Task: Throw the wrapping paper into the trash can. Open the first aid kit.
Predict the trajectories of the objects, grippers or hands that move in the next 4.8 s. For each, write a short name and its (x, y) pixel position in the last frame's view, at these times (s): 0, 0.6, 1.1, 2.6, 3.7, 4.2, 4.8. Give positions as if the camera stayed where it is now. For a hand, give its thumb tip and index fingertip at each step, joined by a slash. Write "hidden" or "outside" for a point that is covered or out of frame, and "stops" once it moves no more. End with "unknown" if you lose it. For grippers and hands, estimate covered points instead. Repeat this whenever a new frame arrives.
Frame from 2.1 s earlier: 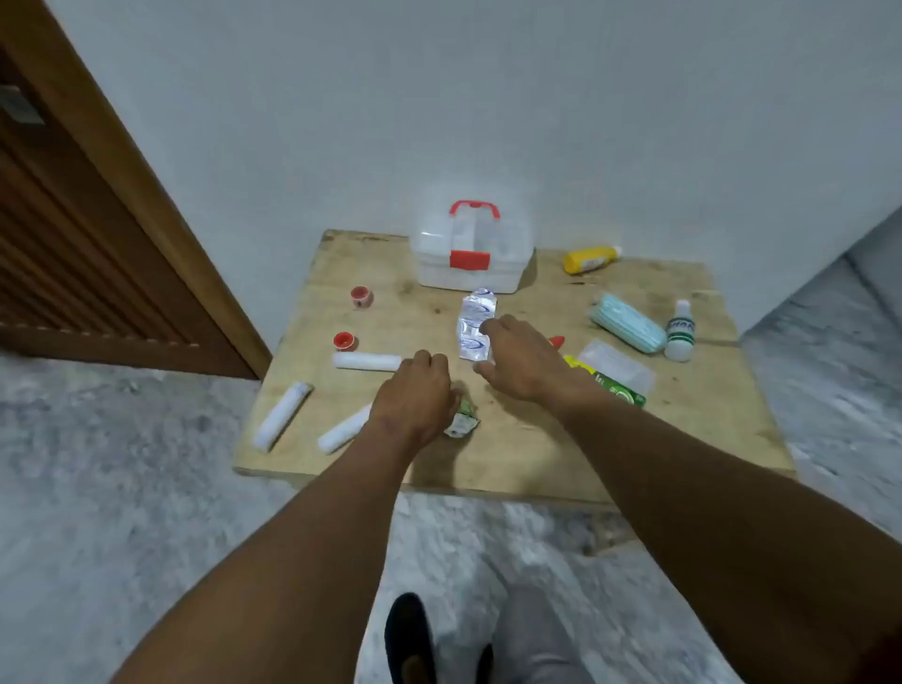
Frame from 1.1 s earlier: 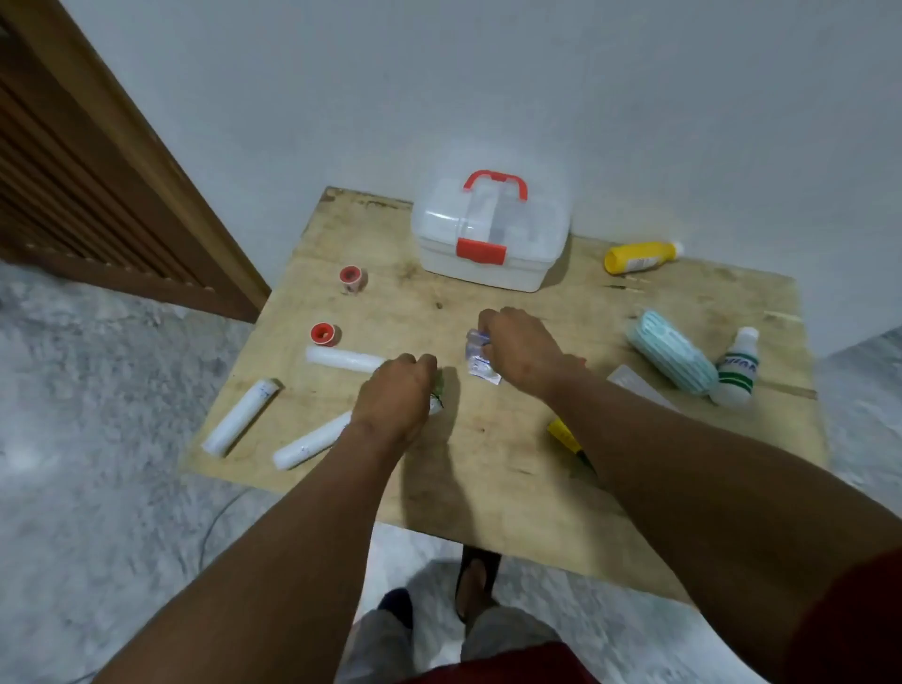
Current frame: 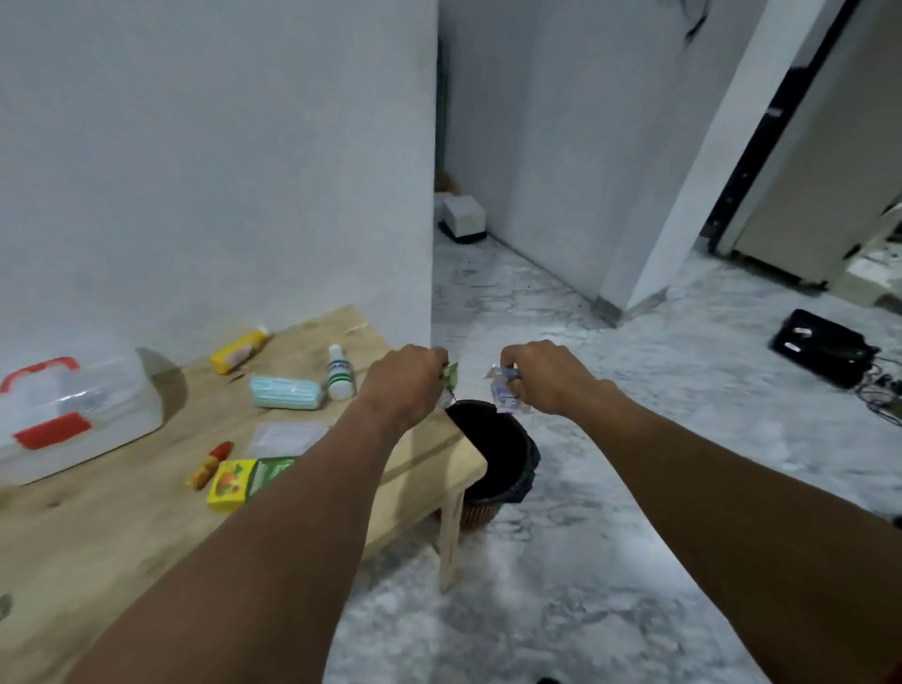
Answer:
green foil wrapper: (448, 379) (512, 370) (481, 410) (512, 356) hidden hidden hidden
silver foil wrapper: (503, 386) (541, 371) (503, 412) (521, 367) hidden hidden hidden
left hand: (434, 373)/(435, 367) (498, 372)/(497, 371) (468, 409)/(472, 406) (474, 280)/(456, 263) (139, 568)/(95, 542) (63, 587)/(27, 565) outside
right hand: (516, 379)/(512, 372) (550, 362)/(544, 364) (508, 394)/(507, 395) (502, 283)/(499, 266) (250, 470)/(260, 427) (166, 495)/(180, 451) (57, 454)/(83, 428)

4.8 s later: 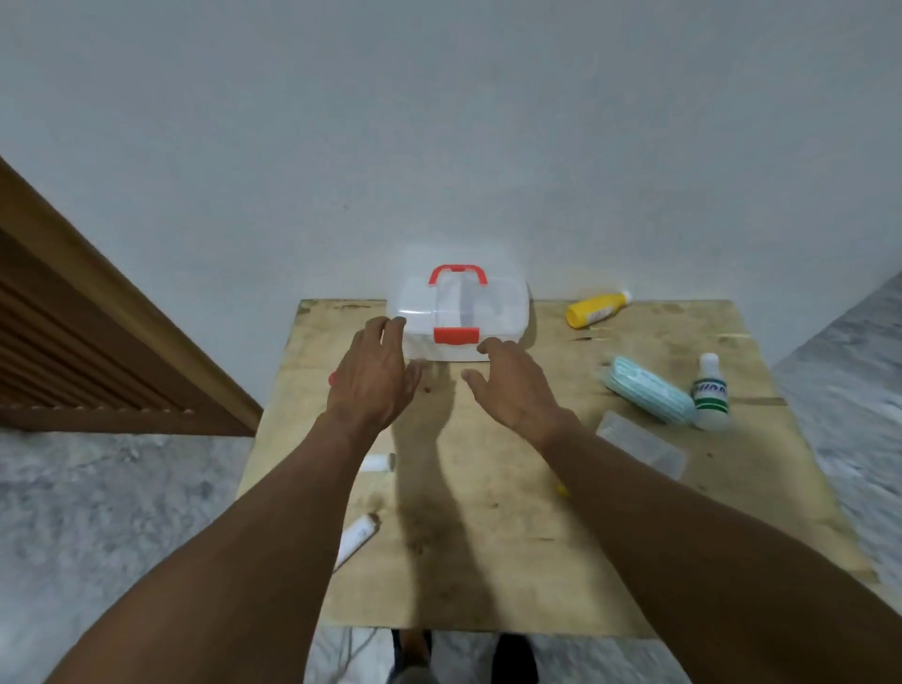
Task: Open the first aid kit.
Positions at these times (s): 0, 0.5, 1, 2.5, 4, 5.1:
white first aid box with clear lid and red handle: (458, 313) (458, 309) (461, 313) (458, 314) (459, 347) (454, 344)
left hand: (418, 364)/(396, 326) (419, 329)/(417, 283) (421, 329)/(418, 289) (424, 327)/(398, 292) (422, 374)/(386, 323) (437, 387)/(397, 325)
right hand: (463, 371)/(478, 350) (445, 332)/(441, 342) (450, 324)/(460, 334) (477, 259)/(481, 257) (510, 220)/(521, 242) (558, 434)/(582, 417)

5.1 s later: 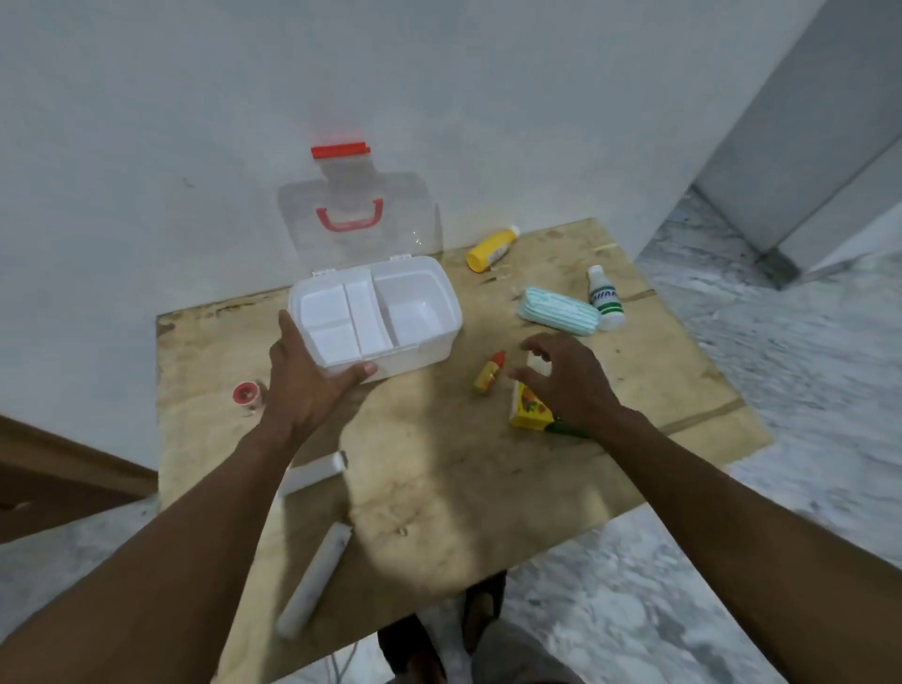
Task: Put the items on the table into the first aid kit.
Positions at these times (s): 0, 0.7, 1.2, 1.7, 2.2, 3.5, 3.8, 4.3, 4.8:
green and yellow OB Herbal carton: (543, 413) (559, 406) (493, 296) (414, 297) (389, 307) stops
pack of light blue face masks: (560, 310) (560, 310) (560, 310) (560, 310) (560, 310) (560, 310) (560, 310) (550, 309) (519, 269)
left hand: (377, 365)/(307, 312) (375, 359)/(307, 317) (375, 361)/(306, 313) (384, 355)/(315, 305) (382, 346)/(315, 296) (378, 359)/(314, 307) stops
right hand: (507, 373)/(520, 350) (583, 445)/(593, 396) (526, 339)/(530, 287) (439, 307)/(438, 272) (396, 323)/(387, 287) (495, 317)/(500, 298) (570, 324)/(570, 305) (572, 313)/(575, 297) (540, 293)/(545, 262)

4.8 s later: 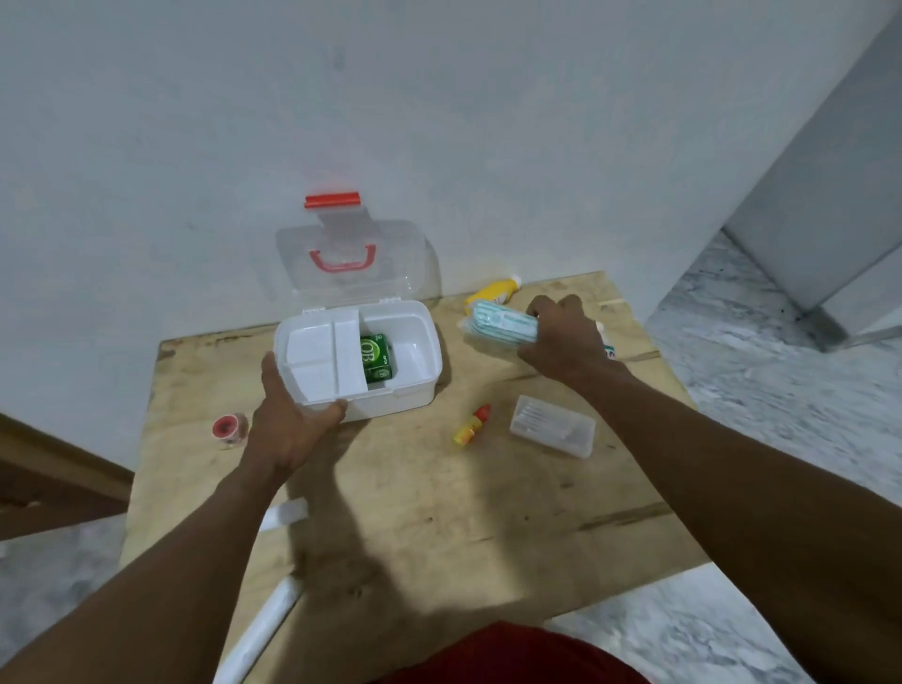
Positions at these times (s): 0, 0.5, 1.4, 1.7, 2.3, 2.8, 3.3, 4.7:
pack of light blue face masks: (505, 323) (431, 334) (386, 372) (375, 381) stops
small clear plastic case: (552, 426) (552, 426) (552, 426) (552, 426) (552, 426) (548, 424) (543, 421) (385, 336)
right hand: (524, 350)/(532, 318) (458, 350)/(459, 312) (392, 379)/(396, 357) (380, 387)/(376, 373) (382, 358)/(380, 358) (500, 414)/(504, 397) (558, 456)/(571, 411) (409, 353)/(409, 331)

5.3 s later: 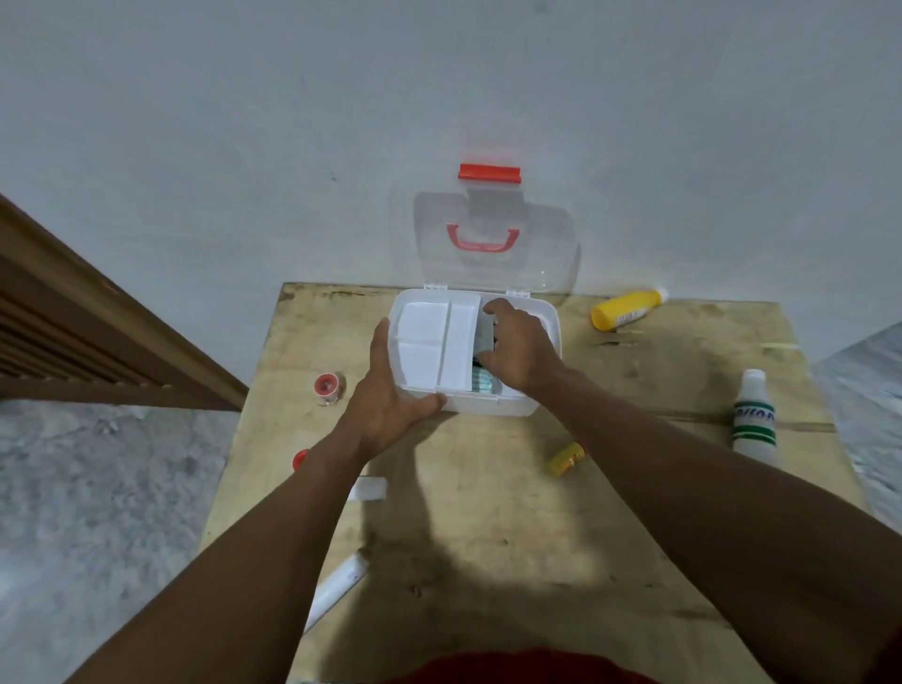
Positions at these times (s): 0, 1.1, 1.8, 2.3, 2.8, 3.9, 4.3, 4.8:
white bottle with green label: (754, 419) (754, 419) (756, 428) (741, 428) (625, 346) (521, 325) (525, 329) (529, 325)
right hand: (481, 356)/(488, 310) (603, 389)/(626, 362) (766, 397)/(769, 380) (738, 401)/(750, 375) (623, 329)/(657, 291) (511, 331)/(530, 299) (519, 335)/(543, 291) (556, 358)/(587, 328)

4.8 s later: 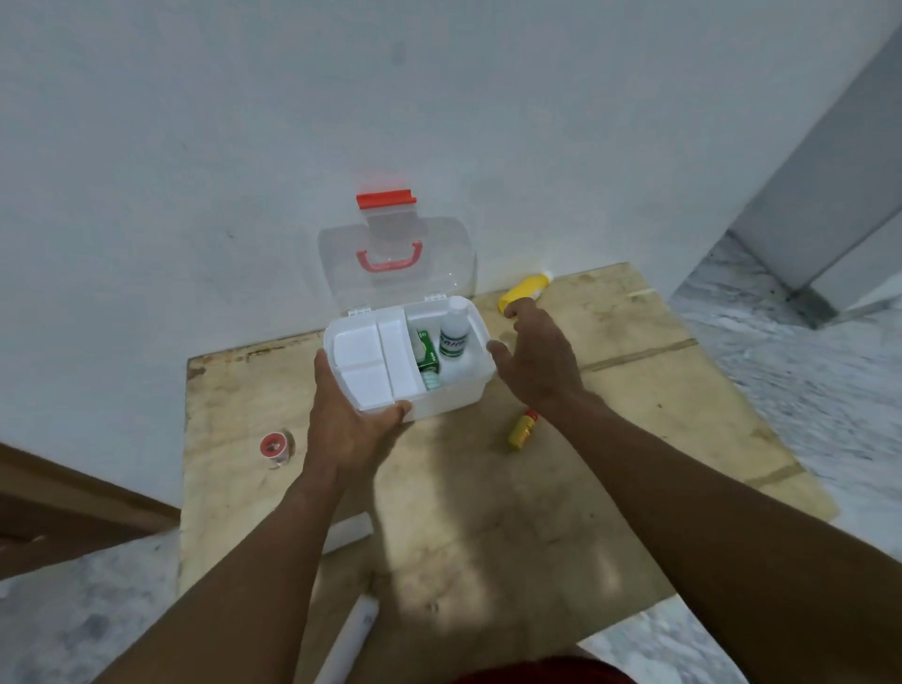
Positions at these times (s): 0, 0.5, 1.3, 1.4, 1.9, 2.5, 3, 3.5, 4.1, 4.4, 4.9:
white first aid box with clear lid and red handle: (409, 358) (414, 358) (422, 342) (422, 343) (418, 350) (410, 356) (413, 350) stops
yellow bottle with white cap: (523, 292) (523, 292) (519, 303) (520, 308) (523, 290) (469, 336) (465, 346) stops
left hand: (412, 408)/(355, 348) (416, 406)/(351, 345) (424, 389)/(370, 326) (427, 391)/(369, 330) (421, 400)/(351, 340) (412, 401)/(342, 342) (414, 395)/(343, 339) (417, 391)/(350, 339) (415, 396)/(339, 339) stops
right hand: (489, 345)/(506, 313) (530, 321)/(550, 313) (526, 282)/(555, 273) (524, 285)/(552, 275) (517, 285)/(546, 254) (454, 345)/(473, 302) (469, 349)/(476, 313) (467, 348)/(473, 314) (510, 368)/(524, 348) (534, 419)/(551, 407) (520, 420)/(538, 404)

